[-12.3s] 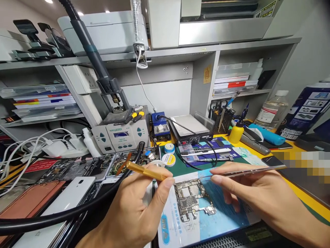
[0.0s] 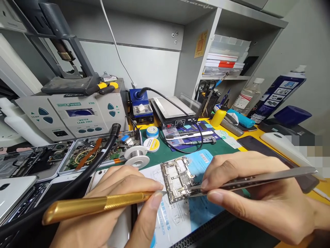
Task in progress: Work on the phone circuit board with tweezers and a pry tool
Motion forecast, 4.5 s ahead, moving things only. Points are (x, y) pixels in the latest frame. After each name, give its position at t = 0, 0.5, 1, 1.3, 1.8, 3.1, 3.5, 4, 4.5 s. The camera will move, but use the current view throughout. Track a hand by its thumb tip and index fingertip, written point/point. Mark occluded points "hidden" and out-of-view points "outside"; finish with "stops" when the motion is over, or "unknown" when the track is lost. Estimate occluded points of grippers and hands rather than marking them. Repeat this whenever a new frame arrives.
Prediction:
gold-handled pry tool: (113, 203) (124, 201) (115, 208) (114, 212) (115, 221) (121, 219) (121, 221) stops
metal tweezers: (247, 183) (251, 187) (255, 188) (264, 205) (203, 208) (198, 208) (196, 207) (194, 209) (194, 209)
left hand: (150, 190)/(161, 187) (153, 191)/(166, 193) (151, 194)/(168, 191) (153, 196)/(168, 189) (154, 197)/(170, 193) (154, 194)/(166, 201) (153, 194)/(165, 204) (155, 194)/(167, 201) (153, 192)/(169, 202)
right hand: (209, 198)/(204, 200) (210, 197)/(205, 204) (211, 199)/(204, 202) (212, 207)/(204, 210) (219, 229)/(201, 223) (216, 223)/(200, 221) (213, 225)/(198, 222) (213, 228)/(194, 224) (220, 232)/(195, 227)

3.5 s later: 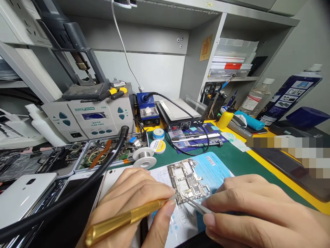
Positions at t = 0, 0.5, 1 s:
right hand: (220, 227)/(205, 223) (221, 230)/(201, 225) (227, 234)/(202, 228)

